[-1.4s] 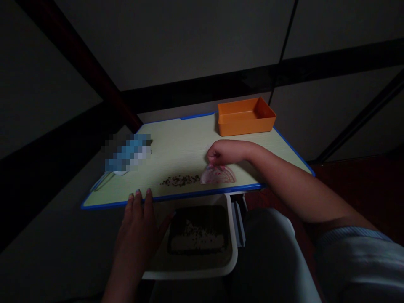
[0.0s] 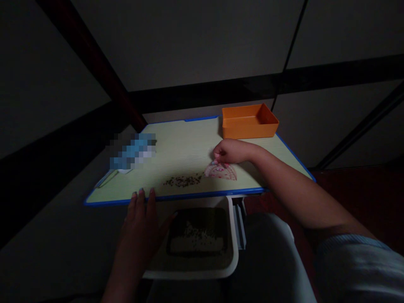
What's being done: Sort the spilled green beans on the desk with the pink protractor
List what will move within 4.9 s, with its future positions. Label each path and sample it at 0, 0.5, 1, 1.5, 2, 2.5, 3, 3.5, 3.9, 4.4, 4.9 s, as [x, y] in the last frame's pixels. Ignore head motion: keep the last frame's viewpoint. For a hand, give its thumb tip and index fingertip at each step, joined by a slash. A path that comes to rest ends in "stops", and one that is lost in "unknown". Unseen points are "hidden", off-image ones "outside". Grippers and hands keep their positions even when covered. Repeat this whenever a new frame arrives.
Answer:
pink transparent protractor: [221, 171] [218, 171] [217, 174] [217, 176] [214, 178] [212, 179] [211, 182] [211, 184] [210, 183] [219, 161] [219, 164]
right hand: [217, 162]/[222, 166] [213, 163]/[219, 166] [211, 165]/[219, 168] [210, 169]/[218, 170] [208, 169]/[217, 170] [206, 170]/[214, 171] [204, 173]/[212, 173] [204, 175]/[212, 176] [204, 173]/[211, 176] [215, 152]/[220, 155] [214, 155]/[218, 158]

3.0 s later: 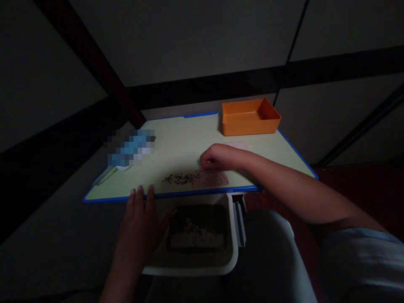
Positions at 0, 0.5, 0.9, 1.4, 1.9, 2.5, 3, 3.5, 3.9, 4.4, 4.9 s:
pink transparent protractor: [210, 178] [210, 181] [210, 180] [219, 158] [218, 161] [216, 169] [216, 178] [219, 178] [216, 164] [206, 164] [213, 169]
right hand: [203, 169]/[211, 170] [203, 171]/[211, 173] [203, 170]/[210, 173] [215, 148]/[219, 152] [213, 151]/[217, 155] [210, 160]/[214, 163] [210, 168]/[216, 171] [211, 169]/[217, 172] [210, 154]/[216, 157] [200, 155]/[204, 157] [205, 159]/[208, 162]

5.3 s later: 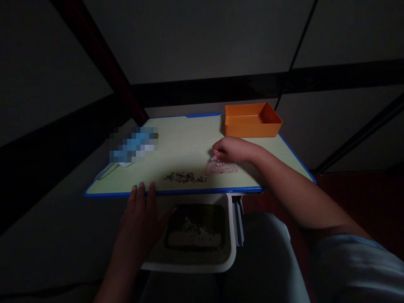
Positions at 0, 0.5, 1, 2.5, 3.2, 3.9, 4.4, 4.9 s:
pink transparent protractor: [222, 167] [222, 172] [219, 172] [217, 175] [219, 179] [219, 176] [220, 175] [216, 179]
right hand: [215, 157]/[219, 161] [217, 162]/[220, 167] [214, 163]/[220, 167] [211, 166]/[217, 169] [216, 169]/[219, 173] [215, 166]/[220, 170] [216, 165]/[220, 170] [212, 168]/[217, 174]

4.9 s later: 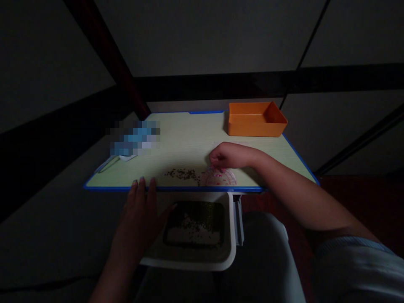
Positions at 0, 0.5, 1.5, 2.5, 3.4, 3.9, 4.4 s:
pink transparent protractor: [218, 177] [219, 174] [218, 175] [214, 175] [212, 178] [211, 180] [211, 172]
right hand: [215, 166]/[219, 171] [214, 164]/[221, 169] [212, 165]/[219, 169] [210, 164]/[218, 168] [207, 167]/[211, 173] [207, 169]/[211, 175] [206, 162]/[212, 167]

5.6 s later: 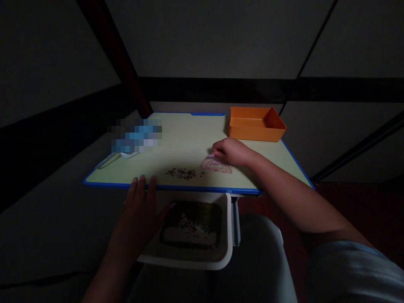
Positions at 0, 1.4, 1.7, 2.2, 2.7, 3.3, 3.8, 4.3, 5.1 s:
pink transparent protractor: [217, 165] [225, 173] [222, 171] [217, 173] [219, 175] [214, 175] [218, 176] stops
right hand: [212, 155]/[217, 159] [220, 165]/[225, 168] [219, 161]/[225, 165] [212, 164]/[218, 168] [215, 167]/[221, 170] [210, 165]/[216, 169] [213, 167]/[218, 171] [210, 169]/[218, 172] [214, 165]/[222, 168]

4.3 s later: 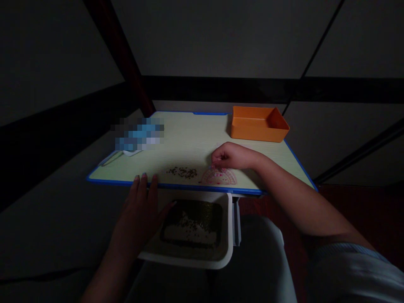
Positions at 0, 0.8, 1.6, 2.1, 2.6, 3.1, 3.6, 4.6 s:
pink transparent protractor: [218, 175] [221, 173] [216, 178] [218, 173] [216, 176] [215, 179] [214, 179] [211, 179]

